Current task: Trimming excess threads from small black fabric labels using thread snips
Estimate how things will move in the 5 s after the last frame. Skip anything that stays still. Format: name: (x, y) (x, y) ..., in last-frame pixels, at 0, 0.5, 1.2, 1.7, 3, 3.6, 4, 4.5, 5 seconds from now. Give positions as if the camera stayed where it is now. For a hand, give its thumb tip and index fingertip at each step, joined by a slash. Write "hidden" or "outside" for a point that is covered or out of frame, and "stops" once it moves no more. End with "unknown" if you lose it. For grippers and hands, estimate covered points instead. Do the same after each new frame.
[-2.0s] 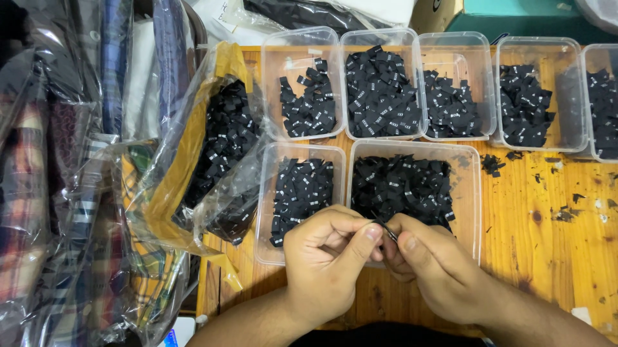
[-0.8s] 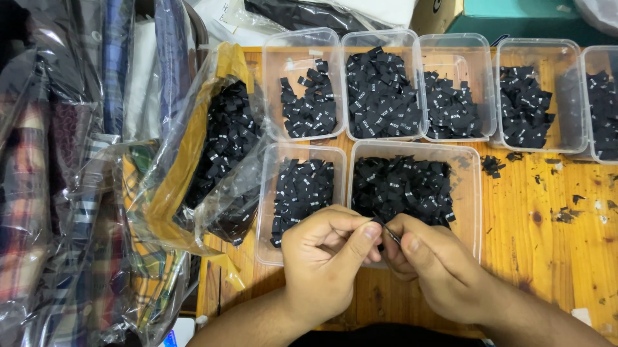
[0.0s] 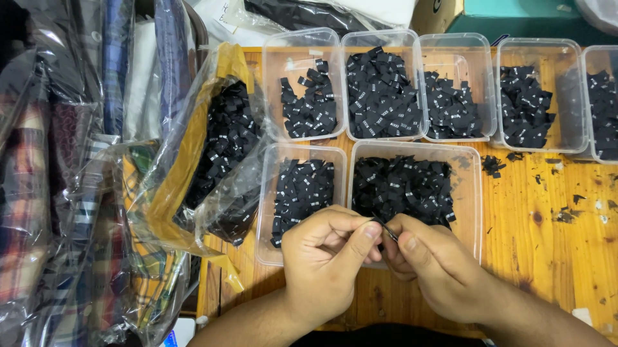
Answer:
black metal thread snips: (389, 231) (389, 232) (387, 230) (436, 211) (450, 129) (385, 197) (437, 179) (465, 200) (433, 210)
small black fabric label: (376, 221) (376, 221) (375, 223) (385, 225) (420, 120) hidden hidden hidden hidden
small black fabric label: hidden hidden hidden hidden hidden hidden (404, 187) (428, 206) (404, 203)
left hand: (373, 228)/(376, 233) (373, 228)/(375, 236) (374, 229)/(375, 237) (387, 236)/(385, 221) (343, 218)/(348, 206) (341, 216)/(346, 209) (371, 218)/(375, 211) (427, 217)/(429, 209) (398, 211)/(404, 198)
right hand: (407, 238)/(396, 266) (408, 235)/(395, 265) (404, 237)/(394, 263) (415, 228)/(405, 221) (429, 128)/(426, 123) (396, 209)/(383, 195) (406, 192)/(406, 191) (430, 213)/(428, 217) (444, 226)/(419, 220)

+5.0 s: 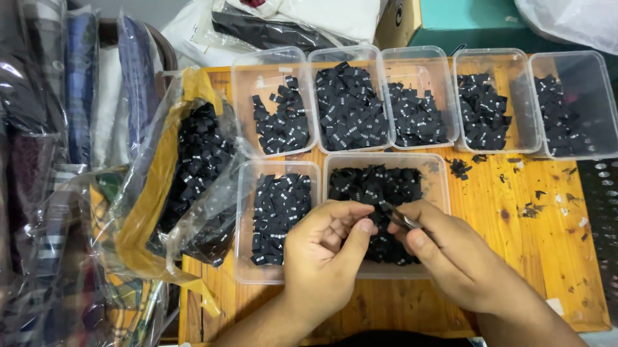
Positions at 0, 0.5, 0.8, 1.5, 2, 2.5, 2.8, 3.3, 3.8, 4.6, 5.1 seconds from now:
black metal thread snips: (402, 219) (390, 225) (385, 230) (386, 231) (385, 231) (384, 232) (384, 232) (382, 231) (382, 231) (385, 231) (405, 212)
small black fabric label: (372, 215) (366, 218) (364, 221) (365, 224) (365, 224) (364, 225) (364, 225) (364, 225) (363, 225) (366, 225) hidden
left hand: (367, 223)/(371, 210) (358, 222)/(366, 211) (365, 227)/(366, 223) (364, 230)/(367, 225) (365, 230)/(365, 225) (365, 230)/(365, 227) (365, 230)/(366, 228) (364, 228)/(364, 228) (363, 230)/(363, 232) (364, 231)/(366, 229) (365, 232)/(383, 235)
right hand: (412, 234)/(391, 229) (405, 241)/(385, 247) (393, 248)/(381, 245) (392, 247)/(386, 246) (393, 246)/(384, 247) (391, 249)/(385, 246) (392, 249)/(386, 246) (391, 248)/(383, 245) (389, 248)/(384, 245) (396, 245)/(389, 246) (415, 228)/(389, 239)

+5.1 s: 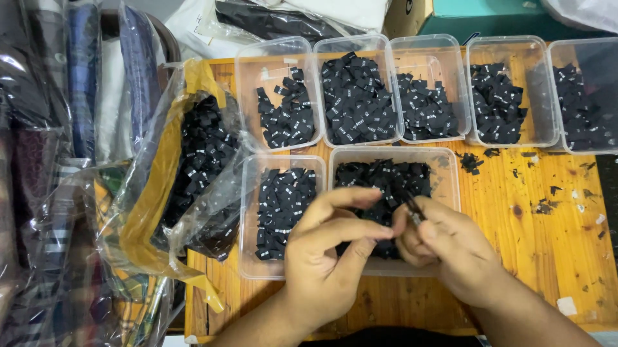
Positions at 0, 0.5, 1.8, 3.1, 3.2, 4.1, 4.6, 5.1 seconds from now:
black metal thread snips: (412, 209) (435, 222) (429, 223) (395, 234) stops
small black fabric label: hidden hidden (389, 230) (376, 230) stops
left hand: (371, 230)/(389, 233) (391, 245)/(415, 268) (392, 236)/(391, 228) (375, 232)/(380, 233) (374, 232)/(378, 230) (375, 234)/(376, 234) stops
right hand: (423, 226)/(396, 237) (423, 248)/(398, 243) (387, 241)/(399, 245) (398, 252)/(387, 240) stops

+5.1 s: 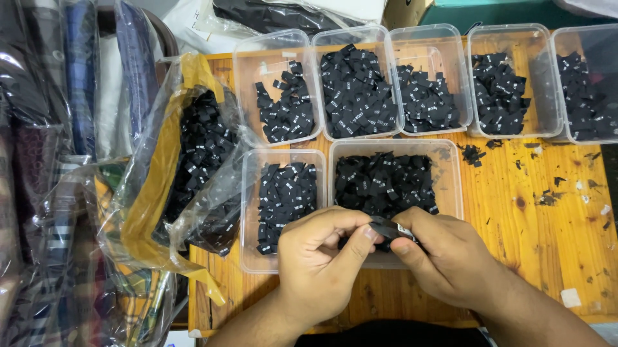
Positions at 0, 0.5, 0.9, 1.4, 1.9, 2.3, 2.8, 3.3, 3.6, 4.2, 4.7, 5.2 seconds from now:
black metal thread snips: (396, 229) (396, 230) (396, 230) (401, 218) (396, 225) (395, 225) (394, 226) (395, 226) (401, 200) (423, 210) (430, 201) (473, 149)
small black fabric label: (373, 225) (374, 227) (374, 227) (377, 219) (373, 220) (372, 221) (371, 221) (372, 221) (371, 212) (384, 220) (389, 219) (425, 151)
left hand: (374, 227)/(374, 230) (377, 228)/(377, 236) (376, 228)/(378, 239) (370, 225)/(376, 218) (372, 226)/(374, 221) (372, 225)/(372, 222) (372, 226)/(374, 229) (374, 227)/(375, 229) (368, 219)/(373, 206) (380, 231)/(378, 190) (371, 223)/(374, 190) (350, 209)/(370, 204)
right hand: (398, 245)/(391, 236) (398, 248)/(396, 240) (398, 246)/(394, 240) (409, 230)/(401, 232) (399, 239)/(393, 235) (398, 239)/(390, 235) (397, 241)/(393, 238) (398, 238)/(394, 238) (417, 212)/(415, 233) (397, 226)/(396, 216) (400, 213)/(404, 219) (431, 157)/(434, 166)

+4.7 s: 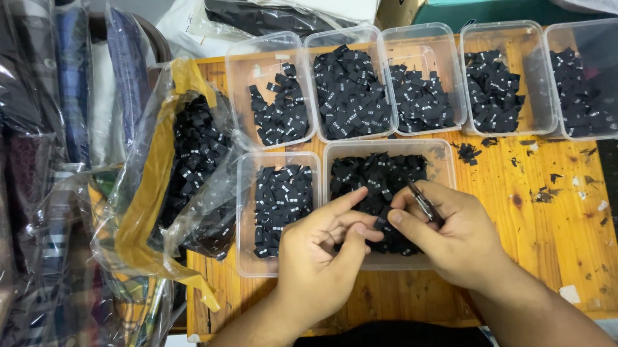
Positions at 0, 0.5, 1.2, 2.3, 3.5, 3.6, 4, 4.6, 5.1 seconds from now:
black metal thread snips: (423, 202) (464, 149) (435, 115) (401, 213) (407, 188) (406, 189) (365, 212) (364, 218) (364, 219)
small black fabric label: (383, 221) (417, 152) hidden hidden hidden hidden hidden hidden hidden
small black fabric label: hidden hidden hidden (355, 192) (358, 208) (356, 208) (340, 208) (343, 213) (342, 214)
left hand: (364, 226)/(367, 192) (340, 213)/(361, 208) (286, 223)/(317, 188) (352, 209)/(350, 181) (358, 218)/(356, 206) (353, 217)/(353, 212) (338, 212)/(340, 213) (343, 215)/(346, 216) (344, 217)/(346, 217)
right hand: (394, 214)/(398, 221) (423, 158)/(426, 167) (419, 114)/(410, 119) (393, 192)/(367, 190) (369, 207)/(372, 212) (373, 196)/(377, 206) (373, 226)/(358, 220) (369, 235)/(364, 232) (371, 235)/(365, 230)

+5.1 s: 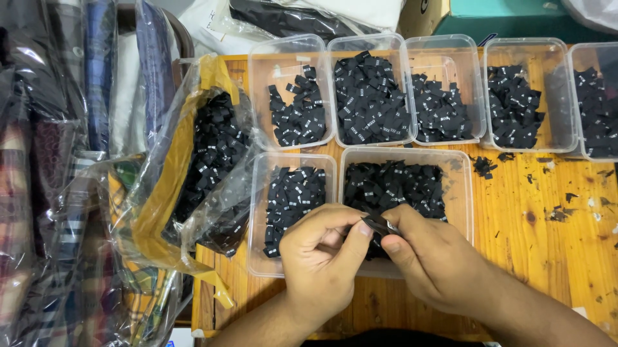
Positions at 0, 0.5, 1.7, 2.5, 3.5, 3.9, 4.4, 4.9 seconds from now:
black metal thread snips: (382, 226) (383, 224) (383, 227) (397, 211) (424, 196) (435, 196) (429, 226) (427, 213)
small black fabric label: (364, 220) (365, 220) (367, 223) (371, 217) (390, 227) (380, 241) (387, 244) (388, 231)
left hand: (366, 223)/(368, 223) (369, 222)/(370, 225) (368, 225)/(368, 230) (367, 223)/(372, 216) (391, 236)/(385, 228) (376, 243)/(361, 241) (383, 247)/(379, 245) (396, 240)/(390, 222)
right hand: (389, 242)/(382, 237) (390, 243)/(382, 237) (391, 243)/(383, 237) (406, 231)/(396, 223) (403, 217)/(402, 223) (421, 216)/(407, 202) (392, 245)/(395, 239) (396, 231)/(401, 234)

